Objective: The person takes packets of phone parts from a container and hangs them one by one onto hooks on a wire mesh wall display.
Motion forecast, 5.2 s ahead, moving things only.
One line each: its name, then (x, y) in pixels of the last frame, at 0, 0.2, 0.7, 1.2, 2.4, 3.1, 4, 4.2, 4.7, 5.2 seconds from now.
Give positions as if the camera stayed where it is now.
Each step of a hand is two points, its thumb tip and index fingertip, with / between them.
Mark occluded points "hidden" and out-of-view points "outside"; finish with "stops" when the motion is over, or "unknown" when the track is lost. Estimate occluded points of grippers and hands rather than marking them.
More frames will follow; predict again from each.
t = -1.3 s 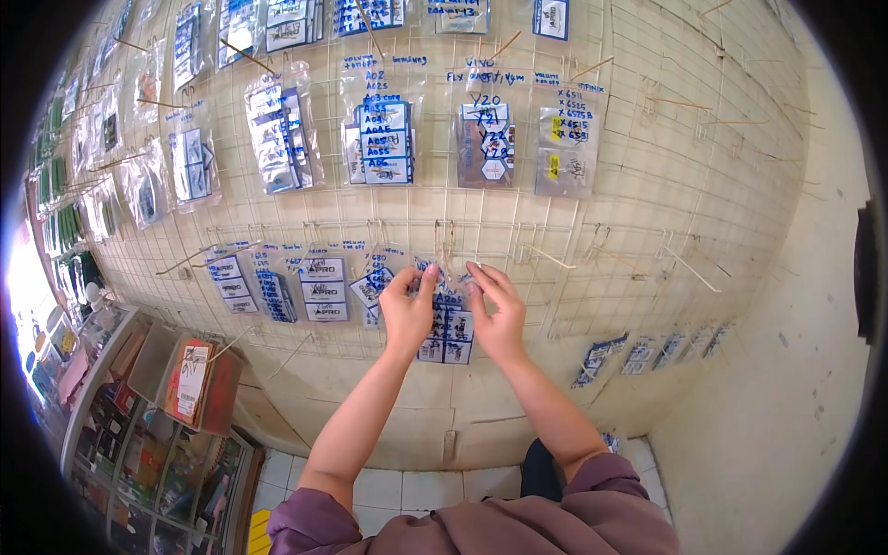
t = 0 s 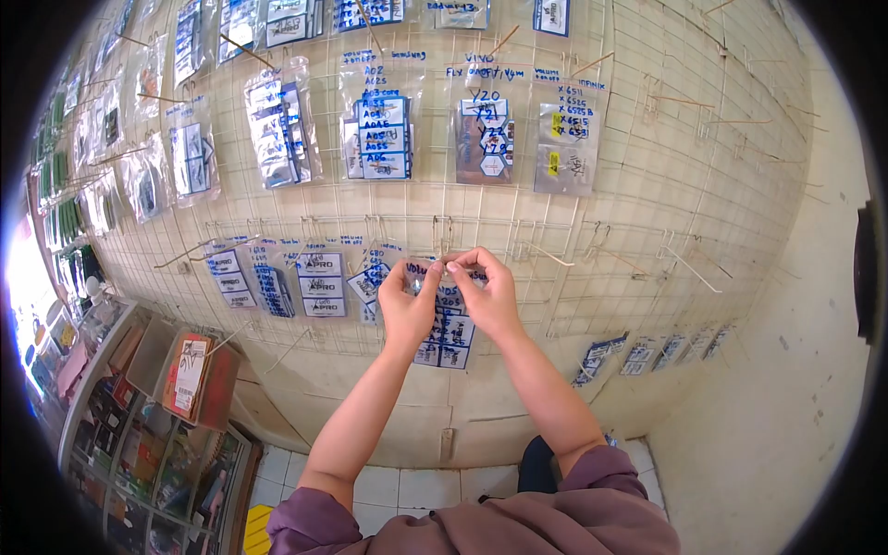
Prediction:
clear packet with a grid of blue-edged white labels: (444, 319) (444, 320) (445, 318) (439, 301) (440, 290) stops
clear Samsung parts packet with blue and white card: hidden hidden hidden hidden (415, 400) (580, 354) (569, 322) (572, 322) (574, 326) (557, 320)
left hand: (436, 264)/(434, 269) (436, 264)/(433, 271) (435, 263)/(430, 273) (423, 256)/(411, 263) (396, 373)/(395, 364) (557, 320)/(563, 290) (535, 290)/(538, 266) (539, 290)/(543, 267) (544, 291)/(550, 268) (544, 295)/(536, 263)
right hand: (451, 265)/(455, 268) (451, 265)/(454, 269) (450, 265)/(455, 268) (467, 266)/(460, 257) (434, 350)/(448, 329) (611, 303)/(602, 287) (592, 286)/(585, 265) (597, 285)/(589, 267) (599, 290)/(589, 271) (572, 289)/(568, 263)

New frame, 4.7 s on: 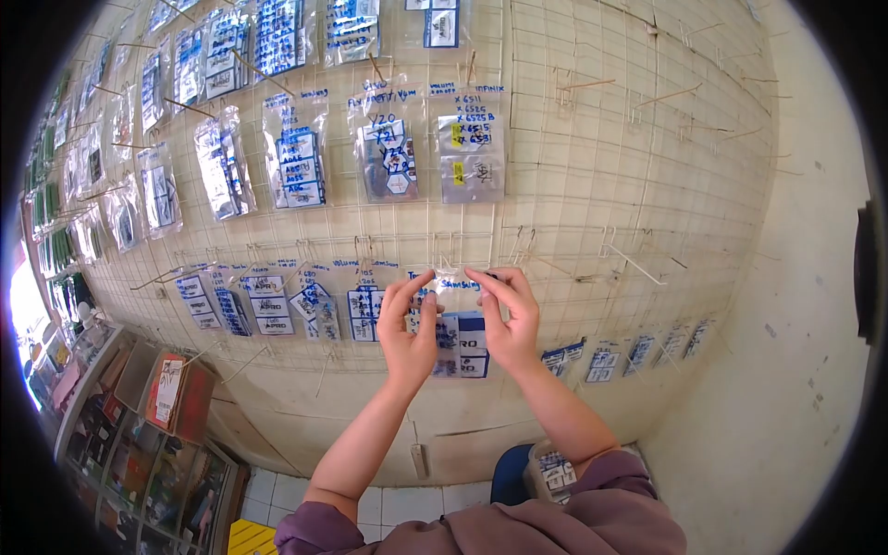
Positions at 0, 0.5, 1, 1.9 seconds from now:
clear Samsung parts packet with blue and white card: (457, 327) (452, 325) (445, 296) (438, 301)
left hand: (429, 296)/(431, 273) (440, 301)/(428, 270) (431, 285)/(422, 254) (469, 432)/(469, 405)
right hand: (486, 290)/(471, 272) (471, 293)/(464, 268) (453, 283)/(450, 253) (513, 442)/(523, 417)

